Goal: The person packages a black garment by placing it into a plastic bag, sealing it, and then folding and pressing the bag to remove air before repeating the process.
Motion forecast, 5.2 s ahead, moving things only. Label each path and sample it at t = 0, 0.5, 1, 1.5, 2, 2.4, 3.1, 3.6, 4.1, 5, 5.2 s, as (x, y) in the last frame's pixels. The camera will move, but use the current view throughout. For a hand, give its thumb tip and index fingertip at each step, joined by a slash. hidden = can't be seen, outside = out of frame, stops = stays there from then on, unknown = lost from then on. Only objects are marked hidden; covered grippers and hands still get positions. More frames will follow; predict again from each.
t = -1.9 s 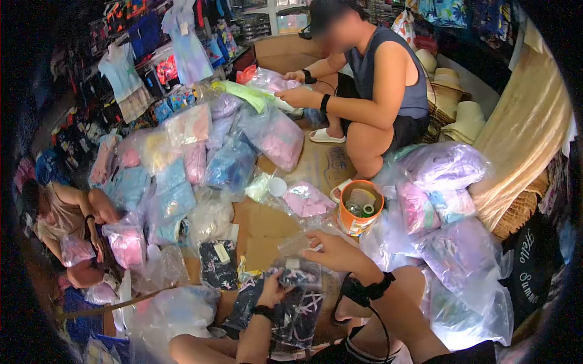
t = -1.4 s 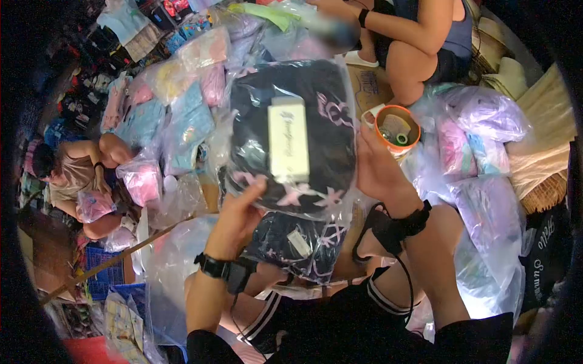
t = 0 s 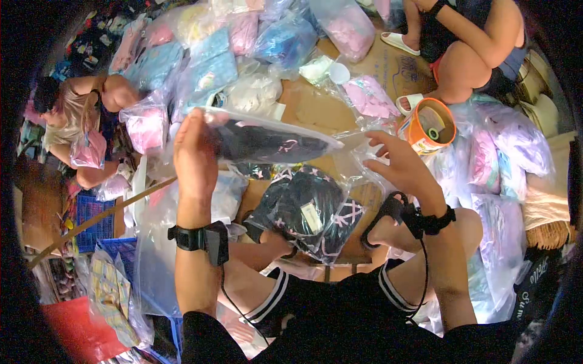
clear zip bag with black garment: (269, 140) (279, 140) (303, 132) (340, 138) (343, 189) (340, 192) (334, 196) (372, 167) (361, 176) (343, 183) (333, 201)
left hand: (194, 115)/(211, 115) (179, 121)/(190, 112) (204, 116)/(209, 110) (232, 106)/(242, 105) (357, 161)/(355, 137) (342, 159)/(340, 154) (342, 178)/(338, 172) (298, 177)/(292, 173) (295, 180)/(292, 168) (324, 192)/(314, 194) (318, 206)/(311, 208)
right hand: (371, 161)/(370, 136) (371, 132)/(368, 133) (389, 121)/(385, 122) (445, 121)/(435, 118) (375, 146)/(371, 146) (362, 152)/(358, 154) (362, 157)/(365, 162) (457, 115)/(446, 116) (449, 117)/(438, 119) (393, 139)/(389, 142) (379, 167)/(381, 171)

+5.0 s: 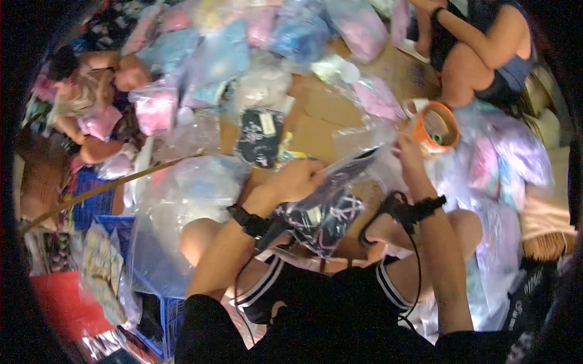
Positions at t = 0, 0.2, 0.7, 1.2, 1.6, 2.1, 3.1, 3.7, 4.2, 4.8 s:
clear zip bag with black garment: (348, 171) (336, 191) (328, 202) (330, 203) (321, 196) (292, 192) (294, 186) (290, 187) stops
left hand: (329, 176)/(319, 178) (321, 193)/(314, 196) (322, 185)/(316, 189) (319, 194)/(312, 195) (323, 189)/(317, 189) (298, 214)/(295, 211) (305, 221)/(305, 217) (297, 220)/(295, 213) (297, 222)/(294, 221) (292, 213)/(288, 202)
right hand: (398, 135)/(395, 137) (383, 162)/(384, 167) (345, 205)/(346, 205) (346, 215)/(347, 194) (335, 200)/(339, 184) (305, 203)/(310, 182) (302, 189)/(308, 171) (294, 192)/(299, 173) (274, 208)/(273, 191) (278, 210)/(275, 192)

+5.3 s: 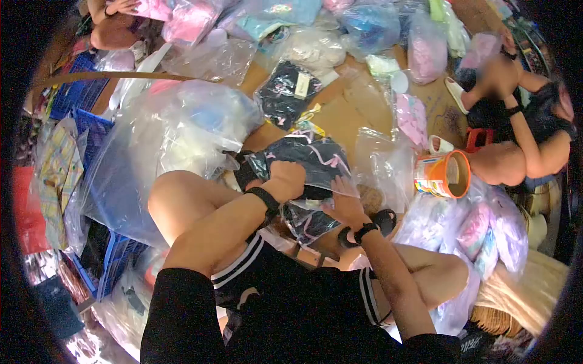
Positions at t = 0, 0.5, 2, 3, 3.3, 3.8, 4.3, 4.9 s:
clear zip bag with black garment: (305, 164) (308, 168) stops
left hand: (297, 185)/(295, 182) (270, 208)/(273, 197) (278, 218)/(270, 204) (283, 225)/(268, 203) (290, 237)/(271, 209) (286, 231)/(272, 209) (280, 223)/(267, 203) (285, 223)/(269, 207)
right hand: (326, 205)/(335, 181) (337, 203)/(337, 197) (287, 188)/(286, 193) (285, 207)/(286, 200) (294, 205)/(297, 203) (295, 193)/(297, 191) (281, 210)/(284, 208) (283, 195)/(281, 205)

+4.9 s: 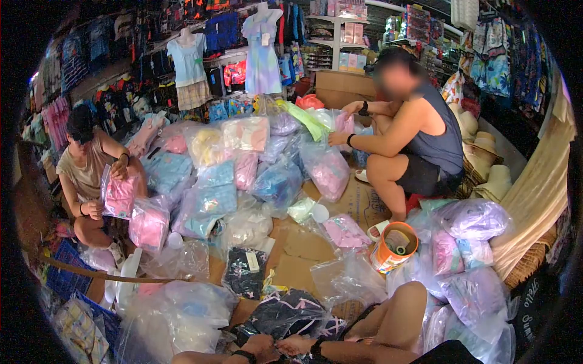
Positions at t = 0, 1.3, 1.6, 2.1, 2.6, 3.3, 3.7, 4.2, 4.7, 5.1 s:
clear zip bag with black garment: (284, 316) (287, 316) (286, 315) (284, 316) (281, 308) (280, 270) (288, 251) (304, 262) (290, 258) (284, 265)
left hand: (283, 356)/(267, 352) (281, 355)/(266, 349) (272, 348)/(264, 344) (271, 345)/(267, 340) (270, 280)/(269, 279) (243, 241)/(249, 243) (226, 226)/(235, 230) (245, 227)/(251, 231) (270, 239)/(271, 238) (271, 244)/(276, 243)
right hand: (276, 342)/(278, 348) (277, 340)/(285, 339) (281, 350)/(282, 344) (286, 343)/(287, 340) (280, 277)/(283, 275) (324, 257)/(326, 254) (334, 235)/(336, 231) (331, 233)/(332, 239) (319, 256)/(317, 246) (291, 258)/(293, 255)

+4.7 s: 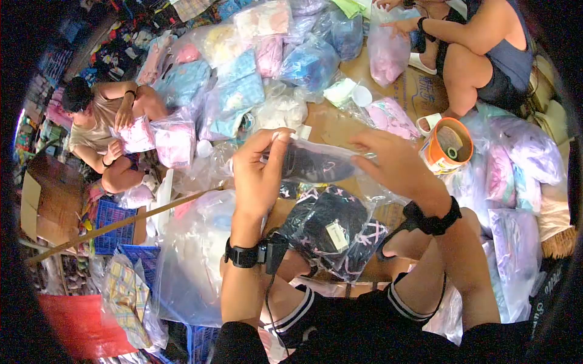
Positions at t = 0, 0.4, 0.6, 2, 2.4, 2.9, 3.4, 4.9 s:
clear zip bag with black garment: (317, 162) (305, 176) (297, 175) (304, 214) (299, 215) (307, 205) (308, 200) (305, 193)
left hand: (283, 137)/(287, 134) (283, 145)/(293, 142) (279, 158)/(284, 148) (272, 168)/(286, 170) (270, 164)/(282, 166) (274, 161)/(285, 164) (280, 162)/(290, 164) (273, 162)/(282, 154)
right hand: (358, 158)/(357, 142) (316, 165)/(319, 159) (316, 170)/(322, 169) (304, 205)/(307, 191) (305, 201)/(305, 189) (311, 192)/(310, 182) (309, 184)/(310, 171) (305, 180)/(312, 173)

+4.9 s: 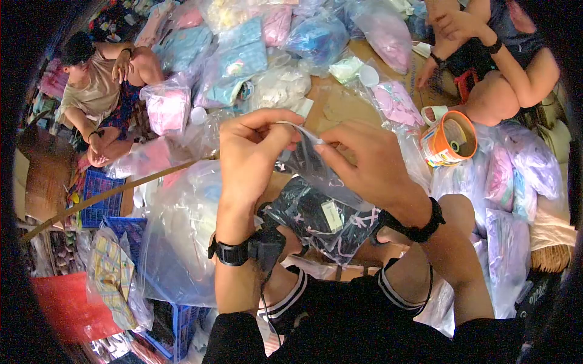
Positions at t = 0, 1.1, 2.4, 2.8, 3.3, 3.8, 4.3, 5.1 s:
clear zip bag with black garment: (321, 166) (320, 153) (333, 159) (331, 156) (310, 146) (319, 156) (324, 158) (317, 151)
left hand: (287, 127)/(299, 119) (291, 117)/(295, 110) (320, 139)/(327, 128) (310, 126)/(315, 120) (261, 102)/(268, 96) (304, 145)/(305, 131) (314, 143)/(315, 134) (288, 130)/(289, 118)
right hand: (321, 151)/(330, 144) (334, 147)/(339, 140) (340, 146)/(347, 140) (342, 143)/(348, 134) (340, 148)/(346, 144) (339, 146)/(347, 142) (335, 148)/(338, 139) (345, 141)/(350, 137)

